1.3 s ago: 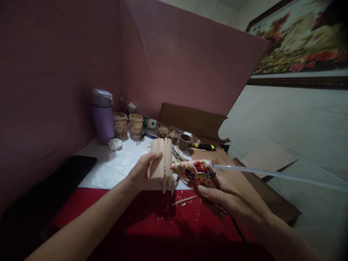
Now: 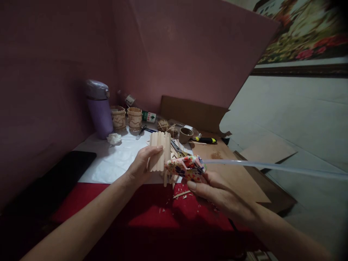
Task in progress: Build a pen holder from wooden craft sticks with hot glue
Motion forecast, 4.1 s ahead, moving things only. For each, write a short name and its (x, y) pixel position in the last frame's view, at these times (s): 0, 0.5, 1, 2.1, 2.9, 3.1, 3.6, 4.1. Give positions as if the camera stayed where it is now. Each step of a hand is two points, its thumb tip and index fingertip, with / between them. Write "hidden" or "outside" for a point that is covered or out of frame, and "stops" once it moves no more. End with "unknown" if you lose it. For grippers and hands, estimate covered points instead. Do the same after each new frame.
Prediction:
floral patterned hot glue gun: (188, 167) (189, 167) (189, 164) (191, 161) (192, 159) (192, 158) (194, 156) (195, 154)
left hand: (164, 148)/(167, 147) (165, 148)/(167, 147) (165, 149)/(168, 145) (168, 149)/(169, 146) (169, 150)/(171, 149) (169, 151)/(172, 148) (171, 153)/(172, 147) (172, 153)/(172, 148)
right hand: (185, 181)/(199, 192) (185, 180)/(200, 193) (185, 178)/(200, 195) (188, 173)/(198, 191) (188, 171)/(197, 192) (189, 172)/(198, 193) (189, 166)/(202, 188) (191, 166)/(202, 186)

